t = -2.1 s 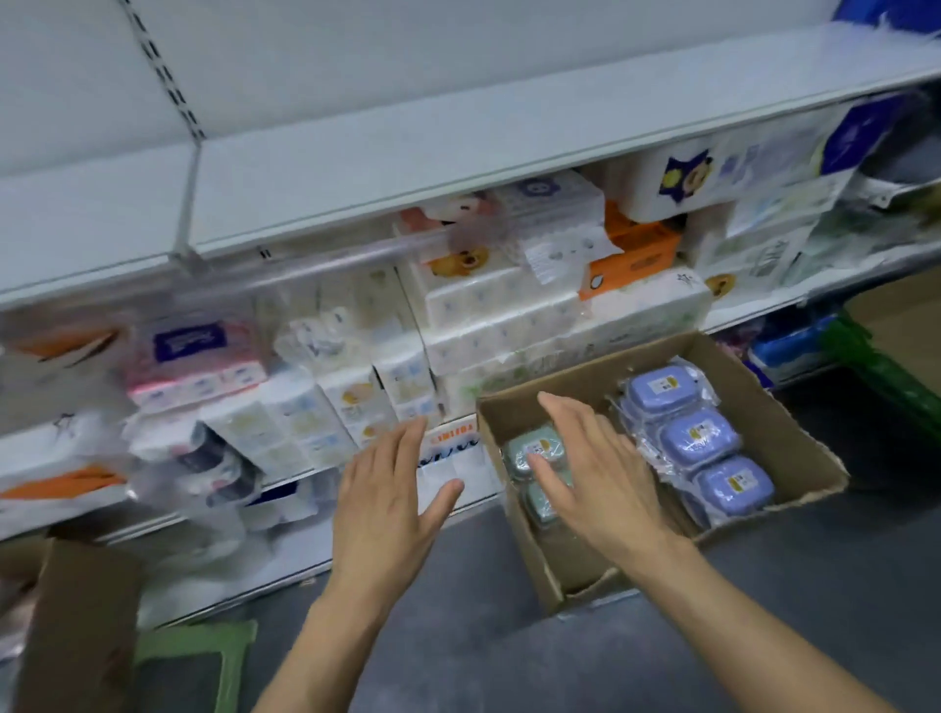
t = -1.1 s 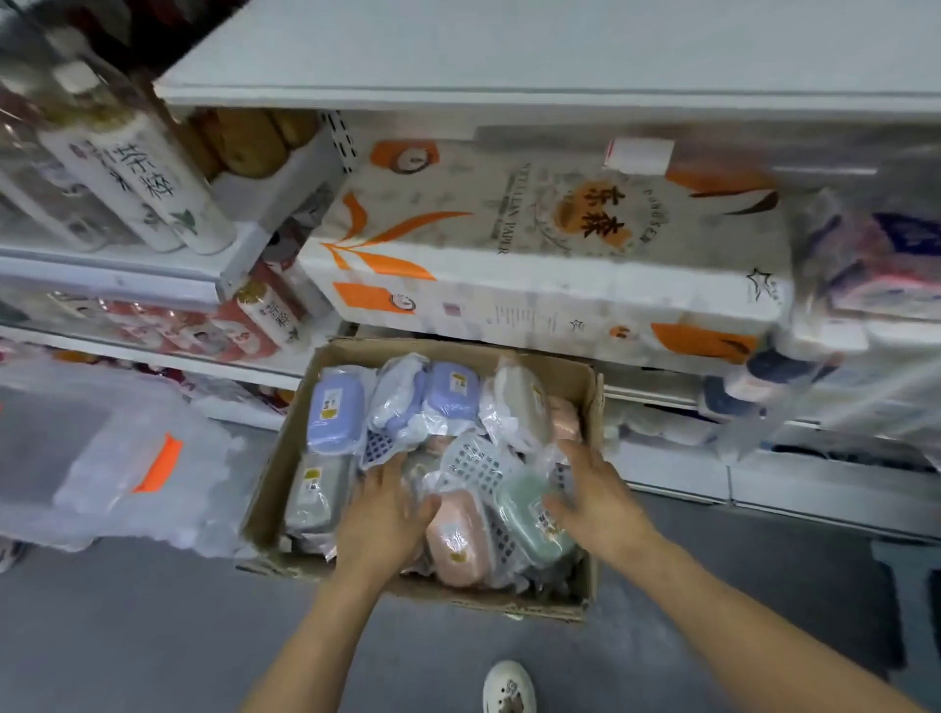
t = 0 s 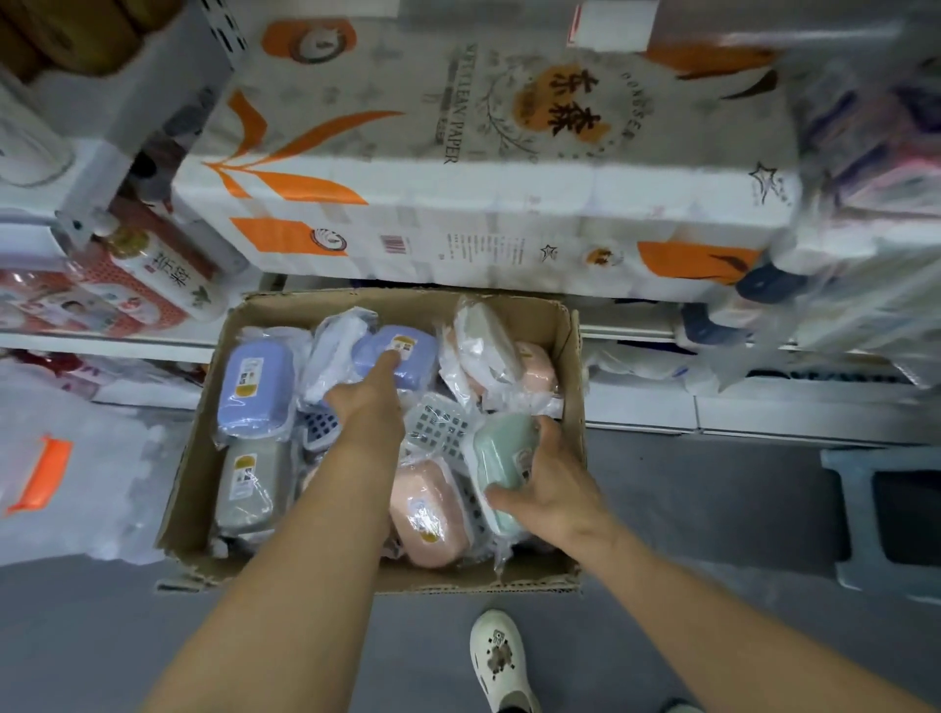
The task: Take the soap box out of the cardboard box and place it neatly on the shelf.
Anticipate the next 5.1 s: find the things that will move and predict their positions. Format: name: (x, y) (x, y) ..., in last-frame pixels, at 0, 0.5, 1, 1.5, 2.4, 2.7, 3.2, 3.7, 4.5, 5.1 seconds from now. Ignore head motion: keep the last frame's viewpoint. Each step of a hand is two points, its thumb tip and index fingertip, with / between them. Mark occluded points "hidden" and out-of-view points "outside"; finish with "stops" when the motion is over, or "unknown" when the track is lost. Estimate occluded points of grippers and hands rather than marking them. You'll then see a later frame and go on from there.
purple soap box: (397, 357) (626, 436) outside outside outside outside outside outside hidden hidden
green soap box: (507, 463) (806, 506) outside outside hidden hidden outside stops
left hand: (394, 346)/(359, 382) (688, 462)/(547, 436) outside outside outside outside outside outside outside (615, 602)/(479, 530)
right hand: (486, 487)/(532, 415) (797, 532)/(802, 440) outside outside outside outside outside outside outside (770, 484)/(741, 359)

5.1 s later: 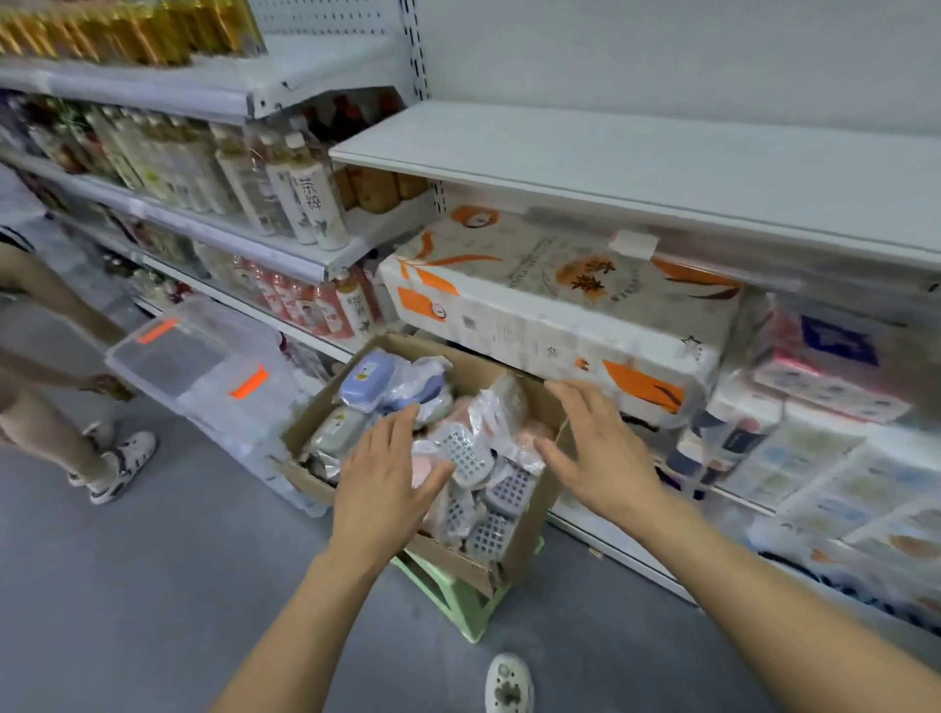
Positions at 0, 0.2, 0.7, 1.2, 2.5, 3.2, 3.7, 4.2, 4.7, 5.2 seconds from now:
purple soap box: (368, 378) (368, 378) (368, 378) (375, 374) outside outside outside outside outside outside
purple soap box: (419, 382) (419, 382) (419, 382) (417, 379) outside outside outside outside outside outside
left hand: (450, 458)/(413, 408) (406, 415)/(379, 377) (373, 383)/(357, 352) (382, 393)/(362, 352) outside outside outside outside outside outside
right hand: (538, 439)/(549, 384) (478, 396)/(487, 357) (408, 390)/(414, 358) (419, 388)/(412, 377) outside outside outside outside unknown

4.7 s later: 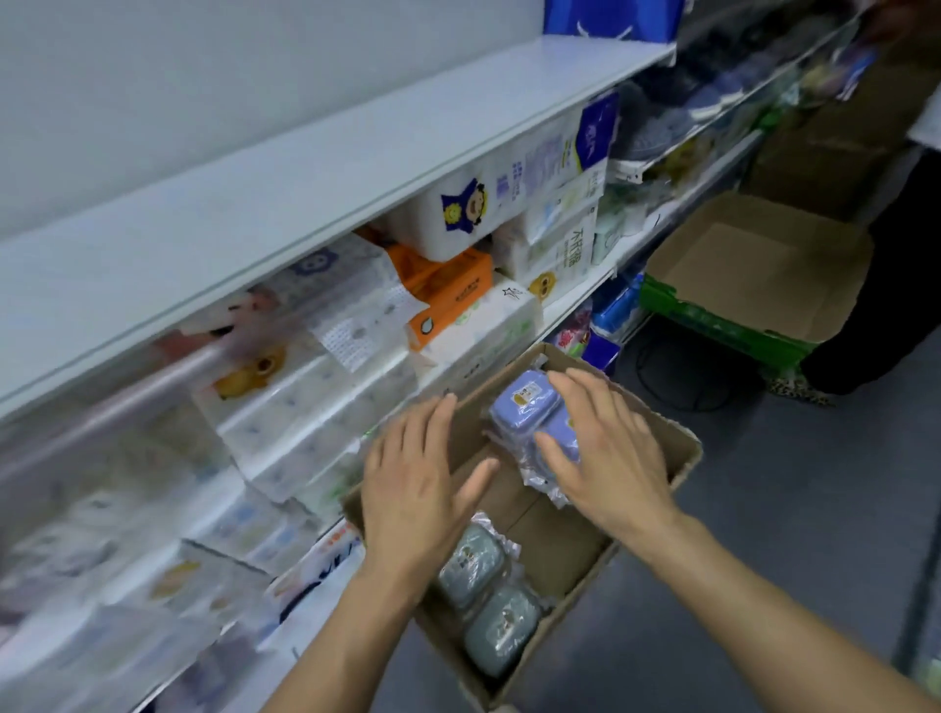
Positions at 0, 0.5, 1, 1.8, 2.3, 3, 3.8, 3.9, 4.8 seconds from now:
purple soap box: hidden hidden outside outside outside outside (271, 694) (311, 634) (372, 535)
green soap box: hidden hidden outside outside outside outside (377, 652) (419, 577) (433, 509)
left hand: (489, 458)/(446, 404) outside unknown
right hand: (539, 434)/(552, 378) outside unknown

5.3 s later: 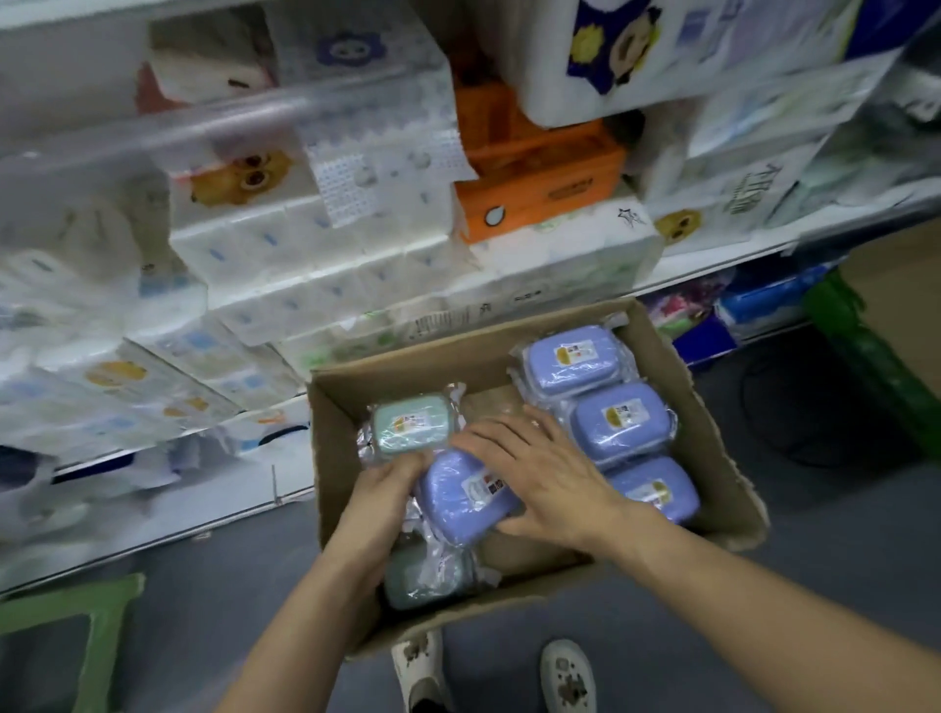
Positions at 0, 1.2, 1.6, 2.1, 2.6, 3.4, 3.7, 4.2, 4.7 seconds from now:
purple soap box: (468, 494) (652, 497) stops
left hand: (426, 454)/(448, 466) (326, 562)/(261, 510) outside outside outside outside outside outside outside
right hand: (495, 527)/(454, 438) (470, 491)/(454, 413) outside outside outside outside outside outside outside

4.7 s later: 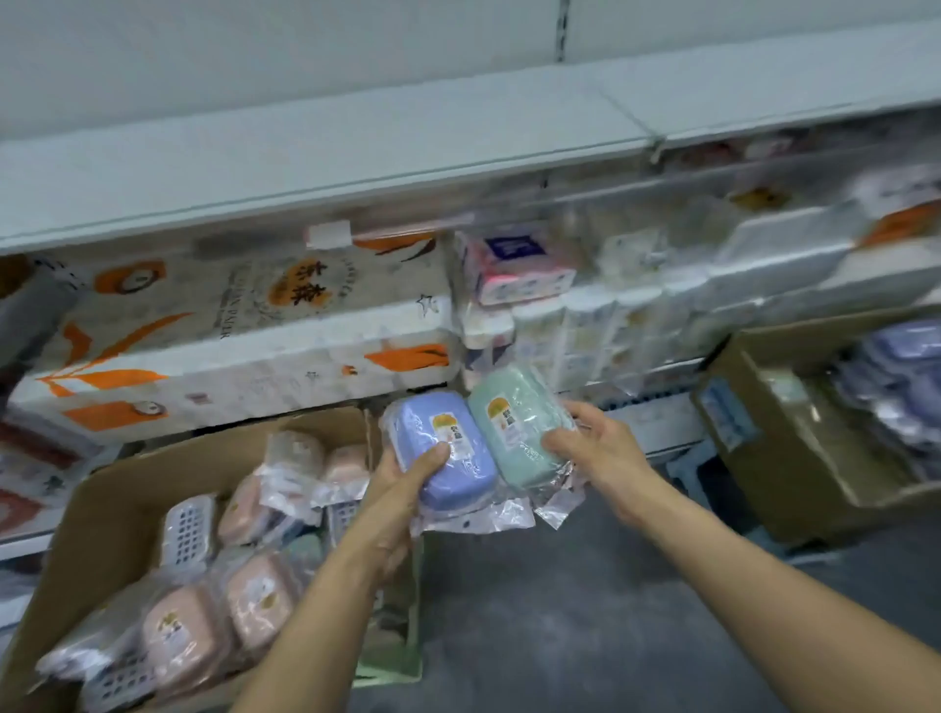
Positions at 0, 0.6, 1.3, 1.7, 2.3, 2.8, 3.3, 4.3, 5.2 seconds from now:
purple soap box: (445, 448) (754, 400) (784, 369) (795, 375) outside outside outside stops
green soap box: (519, 426) (868, 397) (830, 425) (815, 429) stops
left hand: (457, 453)/(439, 431) (782, 401)/(739, 382) (808, 358)/(771, 351) (822, 363)/(775, 358) outside (843, 424)/(785, 396) (899, 371)/(840, 348) (427, 498)/(355, 478) (195, 542)/(177, 531)
right hand: (546, 445)/(540, 416) (895, 408)/(904, 397) (836, 410)/(829, 404) (825, 399)/(821, 399) outside outside outside (463, 407)/(440, 366) (277, 530)/(283, 525)

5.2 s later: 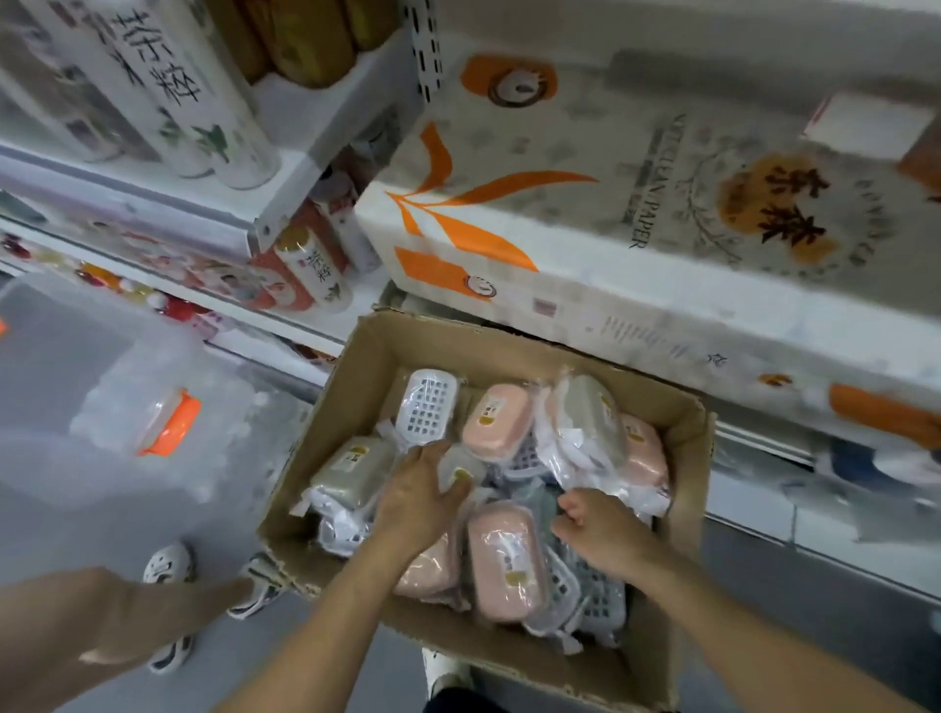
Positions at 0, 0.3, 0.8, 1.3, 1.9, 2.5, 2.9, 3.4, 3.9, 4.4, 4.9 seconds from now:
purple soap box: (526, 453) (526, 453) (526, 453) (526, 453) (524, 436) (544, 456) outside outside outside outside outside
purple soap box: (620, 529) (620, 529) (620, 529) (620, 529) (605, 508) (628, 537) outside outside outside outside outside
grey soap box: (590, 420) (590, 420) (579, 413) (406, 373) (378, 390) (378, 390) (378, 390) hidden hidden hidden hidden
pink soap box: (497, 420) (497, 420) (497, 420) (449, 391) (423, 395) (423, 395) (423, 395) hidden hidden hidden hidden
left hand: (468, 474)/(445, 439) (475, 452)/(465, 424) (572, 395)/(551, 404) (389, 385)/(380, 390) (529, 480)/(513, 419) (528, 445)/(523, 426) (877, 646)/(839, 603) outside outside outside outside
right hand: (556, 516)/(576, 528) (562, 518)/(561, 532) (573, 467)/(607, 419) (536, 478)/(529, 452) (561, 515)/(631, 498) (676, 527)/(637, 523) outside unknown

